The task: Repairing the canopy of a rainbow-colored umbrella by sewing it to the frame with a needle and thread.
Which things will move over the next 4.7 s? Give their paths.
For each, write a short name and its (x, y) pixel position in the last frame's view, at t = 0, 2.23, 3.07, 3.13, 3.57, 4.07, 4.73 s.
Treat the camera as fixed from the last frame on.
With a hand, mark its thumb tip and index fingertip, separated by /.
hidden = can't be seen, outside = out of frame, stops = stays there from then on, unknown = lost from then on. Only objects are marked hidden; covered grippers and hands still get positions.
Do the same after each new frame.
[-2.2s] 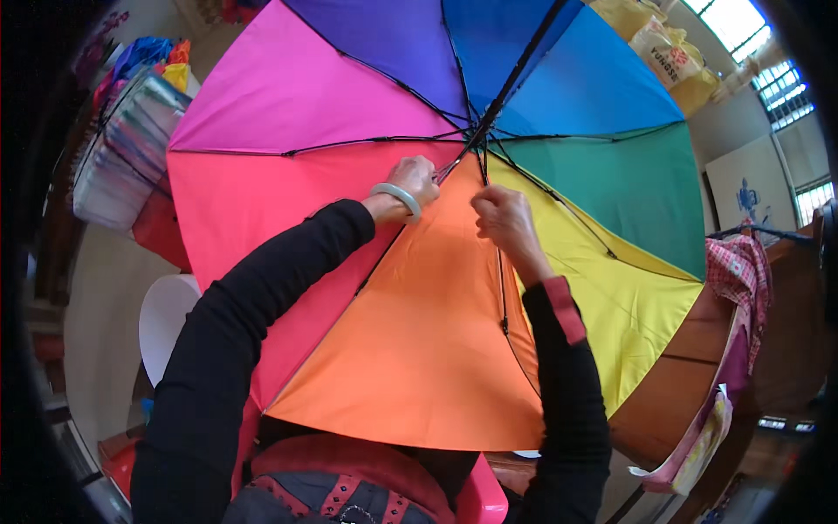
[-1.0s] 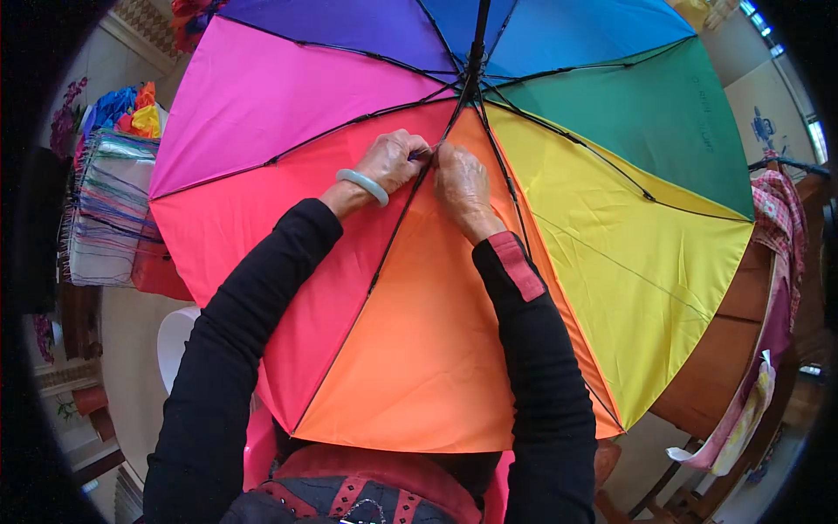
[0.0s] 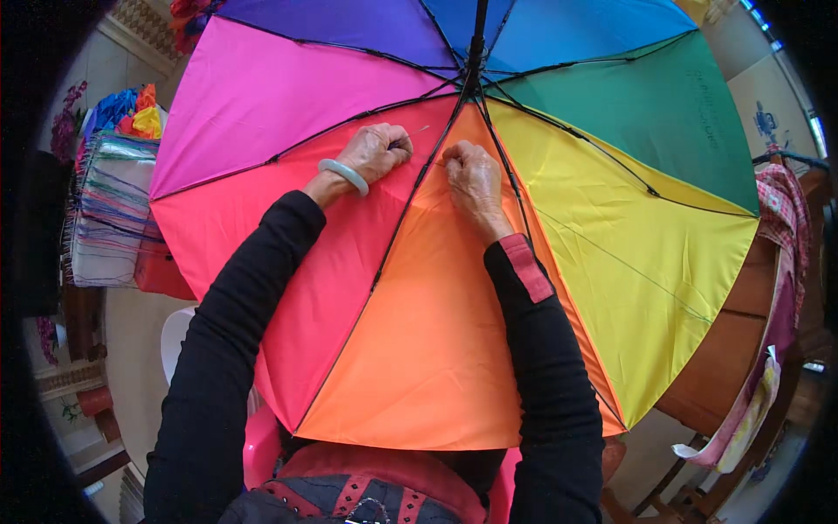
small thread snips: (409, 138) (425, 137) (427, 144) (430, 144) (417, 133) (414, 136) (428, 148)
left hand: (401, 153)/(404, 152) (425, 158)/(416, 154) (420, 156)/(422, 149) (420, 156)/(423, 149) (407, 153)/(405, 151) (410, 156)/(406, 154) (428, 157)/(426, 157)
right hand: (452, 159)/(451, 157) (809, 372)/(813, 352) (451, 167)/(452, 166) (449, 164)/(449, 163) (450, 171)/(456, 162) (448, 182)/(451, 161) (453, 169)/(457, 154)

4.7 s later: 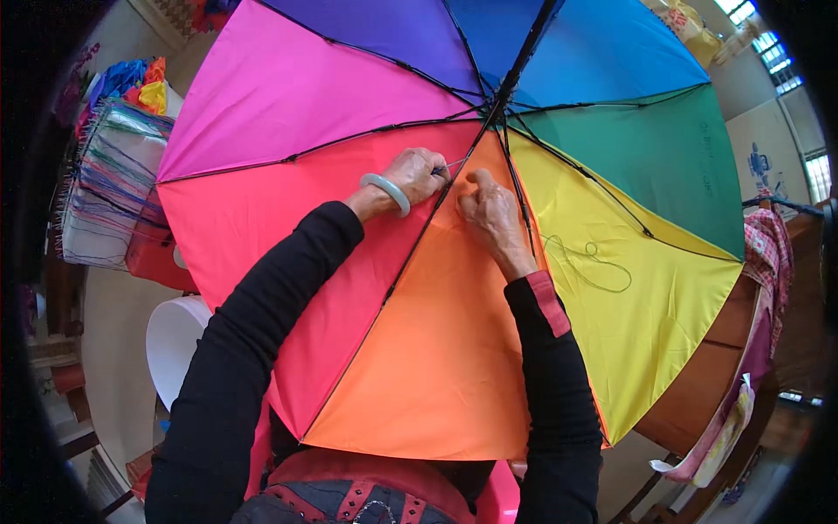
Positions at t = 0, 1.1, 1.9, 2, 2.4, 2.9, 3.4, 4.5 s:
small thread snips: (445, 168) (450, 167) (436, 143) (433, 139) (428, 137) (457, 151) (439, 152) hidden
needle with dark thread: (457, 183) hidden hidden hidden (453, 170) (737, 273) (484, 197) (650, 209)
left hand: (444, 177)/(441, 176) (455, 190)/(445, 169) (456, 165)/(455, 162) (444, 152)/(444, 155) (446, 152)/(445, 161) (457, 170)/(454, 174) (445, 168)/(440, 174) (447, 174)/(447, 168)

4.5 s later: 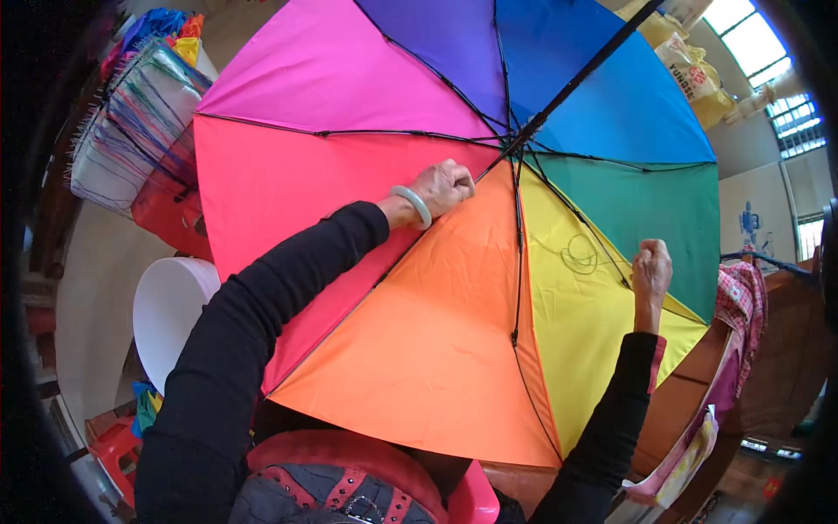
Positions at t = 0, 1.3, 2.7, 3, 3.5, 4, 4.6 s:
rainbow umbrella: (512, 148) (543, 156) (516, 154) (515, 150) (519, 150) (523, 161) (507, 152)
small thread snips: hidden hidden (456, 188) (452, 200) (471, 200) (452, 217) (398, 176)
needle with dark thread: (639, 249) hidden (485, 217) (469, 206) (473, 205) hidden hidden
left hand: (468, 189)/(469, 184) (470, 185)/(465, 185) (433, 196)/(433, 186) (433, 200)/(430, 195) (455, 200)/(448, 200) (434, 231)/(423, 217) (373, 190)/(368, 182)
right hand: (640, 250)/(636, 252) (772, 456)/(775, 449) (488, 214)/(496, 212) (474, 206)/(480, 207) (477, 204)/(484, 207) unknown

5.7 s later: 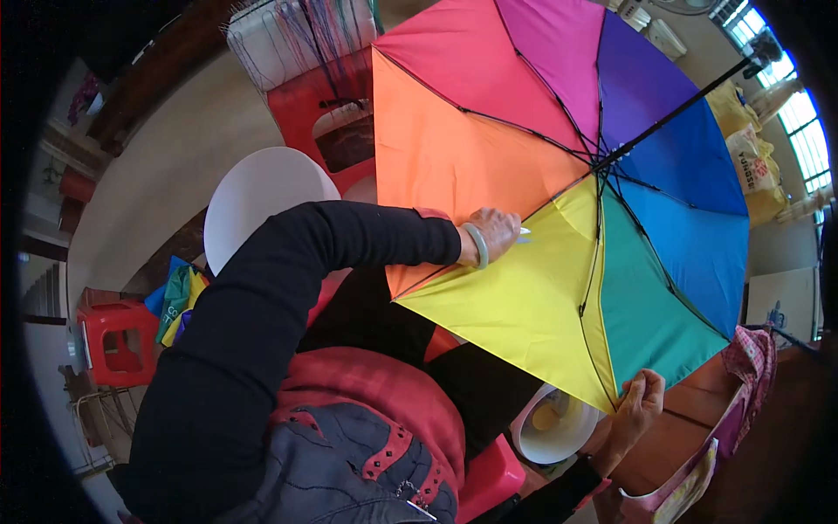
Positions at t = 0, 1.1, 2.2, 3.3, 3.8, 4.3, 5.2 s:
small thread snips: (522, 234) (557, 186) (545, 170) (550, 180) (561, 182) (554, 174) (550, 186)
needle with dark thread: hidden (576, 214) (551, 195) (552, 197) (764, 396) (739, 430) (554, 195)
left hand: (503, 233)/(501, 225) (546, 194)/(535, 193) (538, 177)/(537, 175) (549, 191)/(546, 189) (557, 201)/(553, 189) (557, 191)/(552, 188) (546, 189)/(547, 188)
right hand: (644, 373)/(639, 375) (583, 217)/(581, 219) (549, 201)/(560, 197) (553, 198)/(555, 201) (756, 413)/(757, 401) (734, 445)/(740, 436) (559, 203)/(557, 203)

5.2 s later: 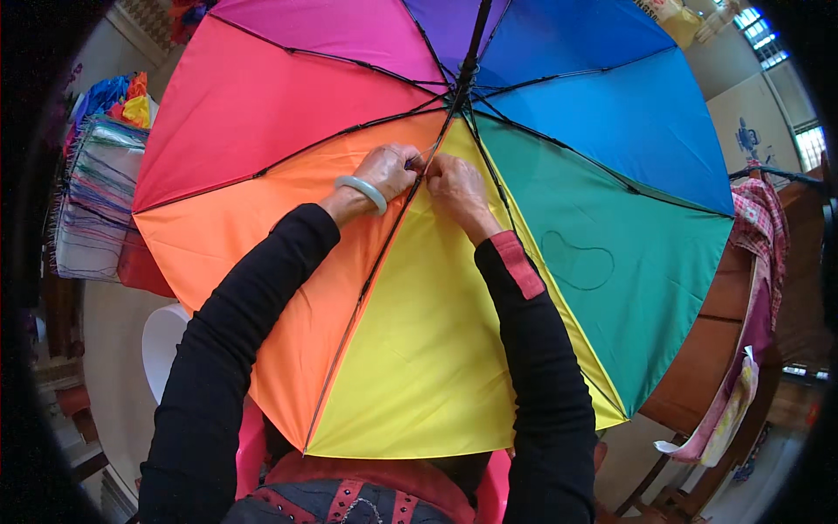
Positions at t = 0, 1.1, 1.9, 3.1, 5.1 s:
small thread snips: (415, 164) (401, 151) (417, 159) (431, 154) (432, 158)
needle with dark thread: (427, 170) (427, 173) (429, 177) (457, 174) (452, 176)
left hand: (412, 172)/(414, 167) (397, 170)/(393, 171) (414, 176)/(413, 177) stops
right hand: (438, 177)/(436, 176) (442, 181)/(442, 181) (438, 185)/(439, 184) (456, 175)/(463, 171) (456, 170)/(457, 181)

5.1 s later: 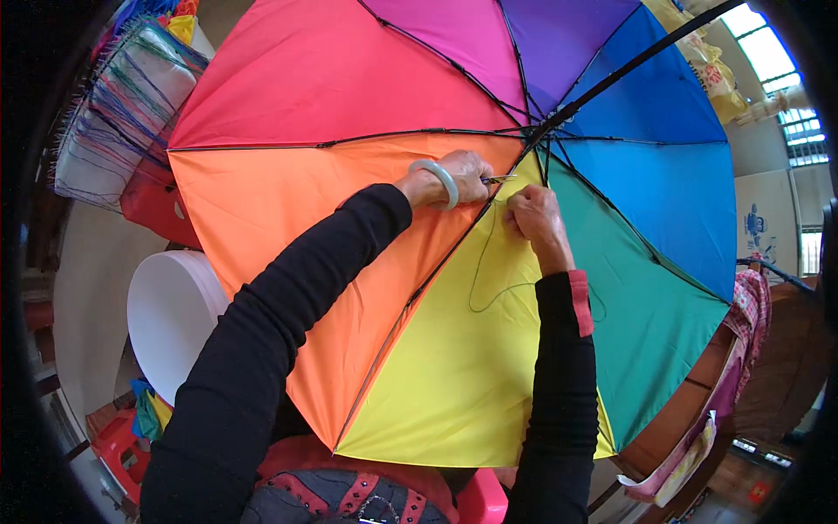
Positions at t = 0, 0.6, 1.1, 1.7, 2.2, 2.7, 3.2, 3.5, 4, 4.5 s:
small thread snips: (496, 179) (496, 182) (492, 171) (484, 156) (475, 141) (473, 158) (476, 155) (475, 158) (492, 167) (475, 151)
needle with dark thread: (507, 202) (501, 206) (673, 356) (756, 476) (488, 200) (657, 231) (569, 207) (530, 190) (607, 231) (605, 234)
left hand: (481, 195)/(476, 195) (481, 197)/(477, 195) (490, 204)/(483, 188) (483, 182)/(480, 176) (491, 160)/(483, 167) (477, 170)/(469, 173) (472, 174)/(462, 179) (473, 178)/(460, 184) (483, 178)/(470, 173) (484, 171)/(479, 172)
right hand: (512, 197)/(510, 207) (514, 209)/(512, 210) (745, 458)/(756, 445) (756, 483)/(757, 475) (492, 211)/(491, 200) (661, 240)/(664, 237) (587, 217)/(581, 218) (532, 195)/(538, 199) (608, 230)/(611, 234) (615, 233)/(610, 233)

